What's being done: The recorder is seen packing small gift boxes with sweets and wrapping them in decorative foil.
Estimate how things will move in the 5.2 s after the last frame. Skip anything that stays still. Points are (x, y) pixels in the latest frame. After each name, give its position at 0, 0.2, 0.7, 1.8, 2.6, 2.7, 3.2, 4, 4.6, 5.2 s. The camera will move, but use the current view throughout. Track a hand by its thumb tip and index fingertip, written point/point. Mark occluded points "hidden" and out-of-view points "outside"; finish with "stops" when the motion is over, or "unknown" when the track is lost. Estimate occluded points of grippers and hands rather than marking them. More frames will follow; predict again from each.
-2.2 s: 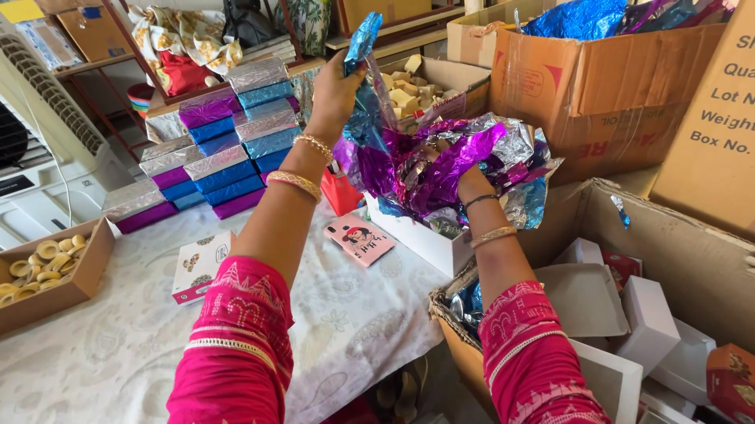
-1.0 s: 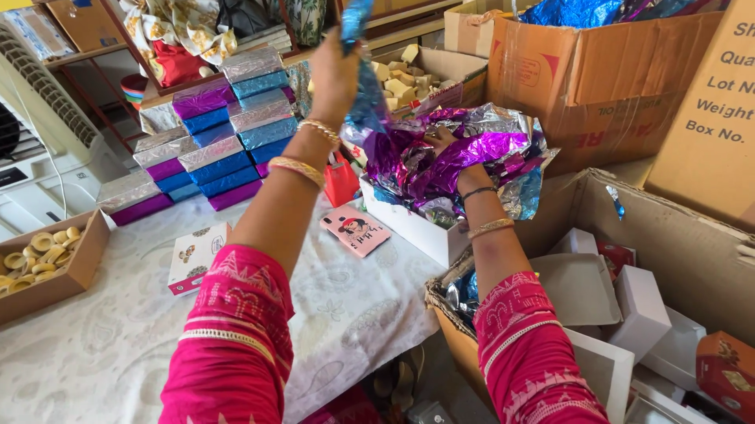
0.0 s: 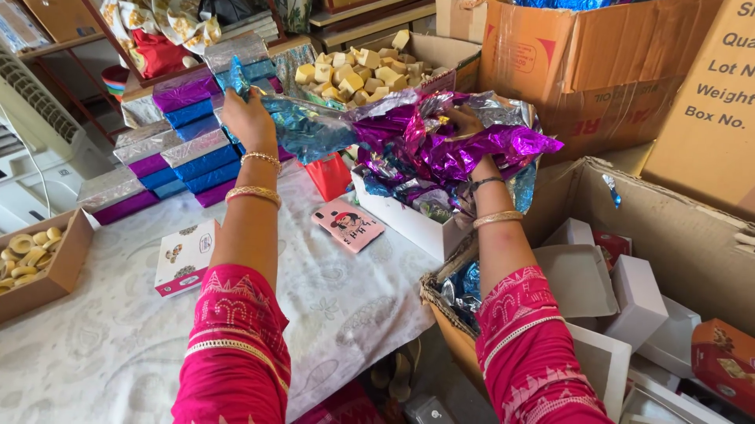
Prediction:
blue and silver foil sheet: (304, 125) (291, 133) (292, 147) (415, 254) (424, 253) (421, 245) (320, 290) (232, 277) (264, 274) (273, 278)
bunch of crumpled purple and silver foil: (454, 141) (459, 144) (460, 144) (463, 148) (470, 142) (471, 144) (443, 173) stops
pale rounded stone: hidden hidden hidden hidden (425, 140) (428, 150) (419, 178) stops
left hand: (254, 88)/(245, 96) (234, 99)/(226, 106) (228, 127)/(219, 133) (393, 179)/(424, 140) (387, 185)/(426, 162) (371, 187)/(404, 158) (265, 242)/(280, 221) (168, 240)/(172, 218) (175, 212)/(167, 202) (179, 167)/(176, 165)
right hand: (434, 134)/(439, 111) (439, 133)/(448, 108) (441, 126)/(451, 109) (450, 154)/(442, 105) (416, 149)/(433, 130) (424, 141)/(433, 131) (449, 43)/(446, 59) (205, 243)/(201, 240) (238, 244)/(234, 240) (252, 247)/(244, 243)

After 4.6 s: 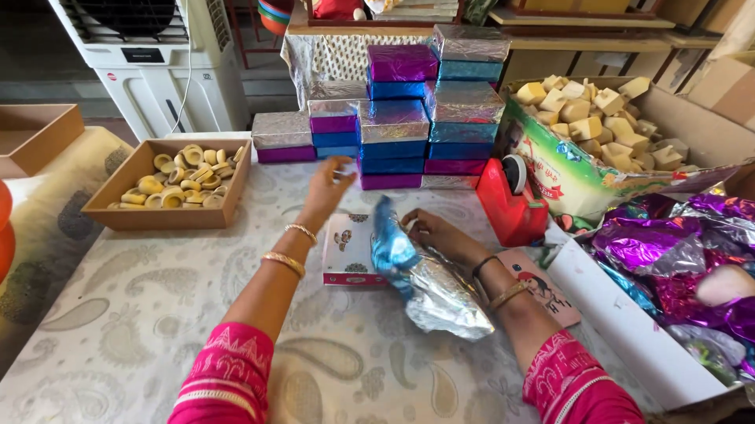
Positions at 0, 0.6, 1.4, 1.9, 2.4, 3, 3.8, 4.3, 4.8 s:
blue and silver foil sheet: (425, 280) (426, 286) (429, 267) (438, 246) (425, 238) (425, 214) (408, 241) (397, 247) (423, 296)
left hand: (357, 176)/(350, 162) (378, 129)/(362, 121) (389, 222)/(388, 209) (396, 221)/(390, 171) (378, 185)/(371, 186) (386, 237)/(389, 226) (368, 242)/(369, 232) (339, 225)/(343, 218) (367, 223)/(375, 207)
right hand: (408, 237)/(402, 229) (414, 243)/(406, 234) (418, 224)/(416, 219) (448, 196)/(448, 189) (452, 210)/(442, 207) (442, 216)/(441, 203) (394, 274)/(384, 225) (398, 277)/(386, 227) (385, 240)/(391, 233)

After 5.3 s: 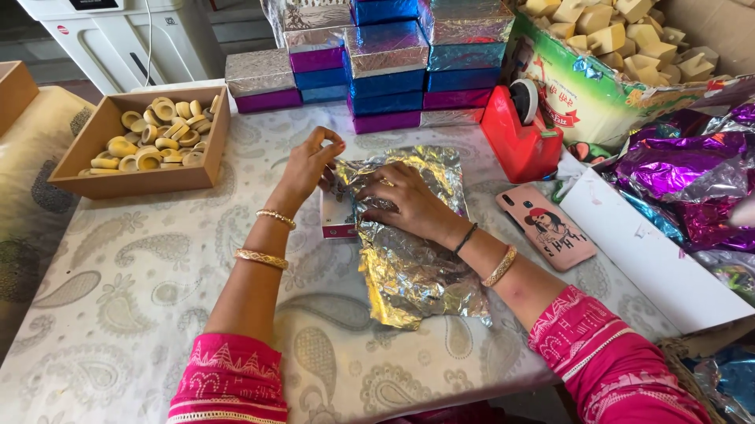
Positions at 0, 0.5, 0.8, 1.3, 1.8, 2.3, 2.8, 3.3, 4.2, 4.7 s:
blue and silver foil sheet: (410, 238) (409, 230) (394, 224) (380, 217) (399, 219) (393, 226) (393, 239) (395, 224) (392, 235) (387, 253)
left hand: (340, 149)/(339, 141) (350, 155)/(351, 136) (332, 141)/(330, 125) (300, 132)/(298, 121) (380, 171)/(368, 159) (392, 204)/(372, 167) (394, 217)/(389, 176) (394, 216)/(390, 176) (393, 213)/(384, 173) (329, 157)/(318, 145)
right hand: (365, 218)/(363, 196) (363, 223)/(352, 211) (356, 238)/(343, 223) (341, 259)/(324, 239) (409, 162)/(413, 162) (416, 172)/(409, 160) (419, 165)/(424, 139) (423, 165)/(425, 144) (432, 150)/(431, 139) (368, 226)/(362, 209)

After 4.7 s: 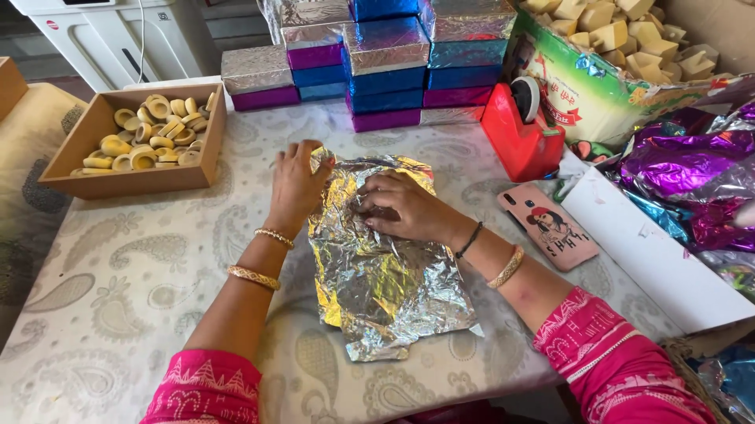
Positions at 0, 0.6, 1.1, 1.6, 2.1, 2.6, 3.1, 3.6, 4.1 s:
blue and silver foil sheet: (387, 253) (390, 262) (390, 261) (389, 259) (399, 251) (398, 247) (391, 247) (377, 237) (384, 226)
left hand: (328, 158)/(317, 145) (332, 162)/(323, 164) (315, 152)/(308, 155) (324, 136)/(321, 130) (411, 209)/(400, 163) (451, 225)/(435, 175) (412, 199)/(385, 154) (384, 187)/(352, 156) (373, 176)/(345, 148)
right hand: (367, 227)/(361, 209) (364, 241)/(367, 218) (363, 242)/(363, 220) (358, 236)/(351, 204) (382, 223)/(372, 183) (397, 219)/(380, 191) (394, 220)/(380, 170) (438, 177)/(439, 151) (400, 181)/(388, 182)

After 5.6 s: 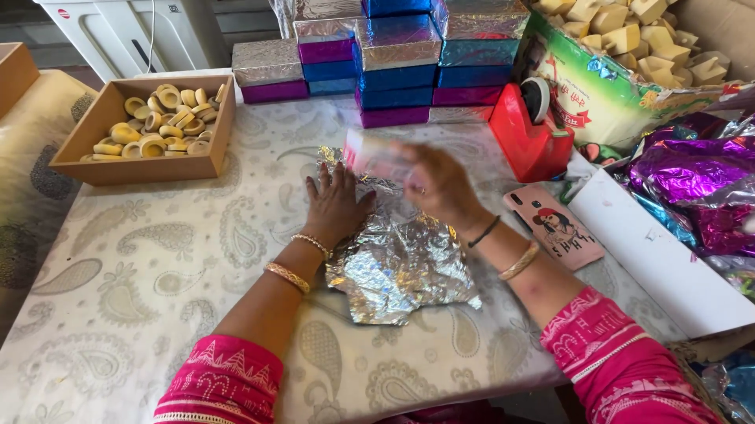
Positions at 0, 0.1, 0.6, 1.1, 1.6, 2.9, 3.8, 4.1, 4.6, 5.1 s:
small white and pink sweet box: (380, 159) (376, 177) (369, 202) (376, 204) (385, 202) stops
silver foil-wrapped box: (398, 42) (398, 42) (398, 42) (398, 42) (398, 42) (430, 129) (433, 142) (436, 155) (436, 159) (413, 127)
blue foil-wrapped box: (398, 78) (398, 78) (398, 78) (398, 78) (398, 78) (398, 78) (403, 60) (423, 102) (444, 113) (413, 84)
left hand: (374, 194)/(349, 163) (367, 197)/(346, 160) (336, 184)/(330, 157) (318, 177)/(307, 154) (361, 114)/(353, 68) (413, 156)/(426, 123) (395, 89)/(393, 50) (414, 126)/(415, 85) (431, 170)/(448, 108) (400, 137)/(407, 83)
right hand: (404, 174)/(402, 137) (392, 202)/(378, 172) (396, 228)/(372, 204) (390, 244)/(379, 196) (425, 161)/(405, 158) (472, 132)/(459, 129) (473, 134)/(473, 134) (473, 133)/(472, 134) (485, 132)/(471, 128) (492, 119)/(465, 110)

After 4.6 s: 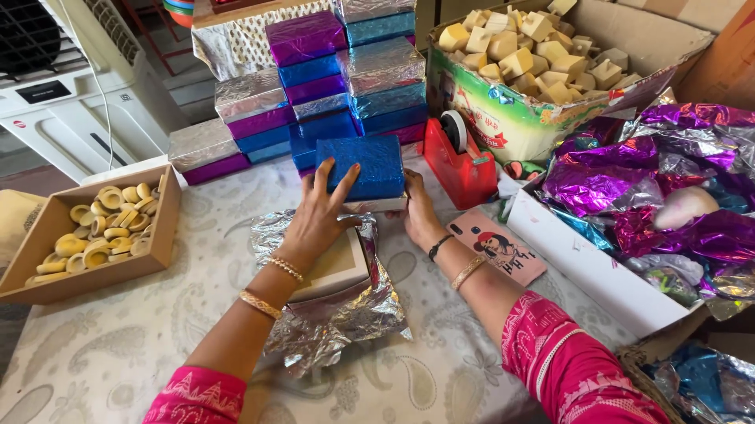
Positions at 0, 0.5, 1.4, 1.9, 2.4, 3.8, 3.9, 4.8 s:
blue and silver foil sheet: (328, 294) (328, 294) (328, 294) (328, 294) (333, 282) (329, 273) stops
small white and pink sweet box: (333, 266) (333, 266) (333, 266) (333, 266) (333, 266) (314, 255) (316, 255) (320, 252)
silver foil-wrapped box: (373, 204) (339, 183) (337, 129) (322, 130) stops
blue foil-wrapped box: (360, 167) (325, 146) (321, 100) (320, 101) (310, 106) stops
left hand: (358, 225)/(357, 166) (324, 197)/(313, 151) (328, 121)/(298, 88) (315, 144)/(281, 91) (299, 147)/(254, 98) (289, 255)/(280, 231) (297, 257)/(291, 231) (324, 288)/(322, 240)
right hand: (408, 172)/(396, 170) (404, 164)/(382, 158) (391, 172)/(376, 175) (378, 181)/(366, 182) (366, 190)/(357, 186) (362, 228)/(358, 203) (361, 237)/(351, 211) (357, 228)/(351, 206)

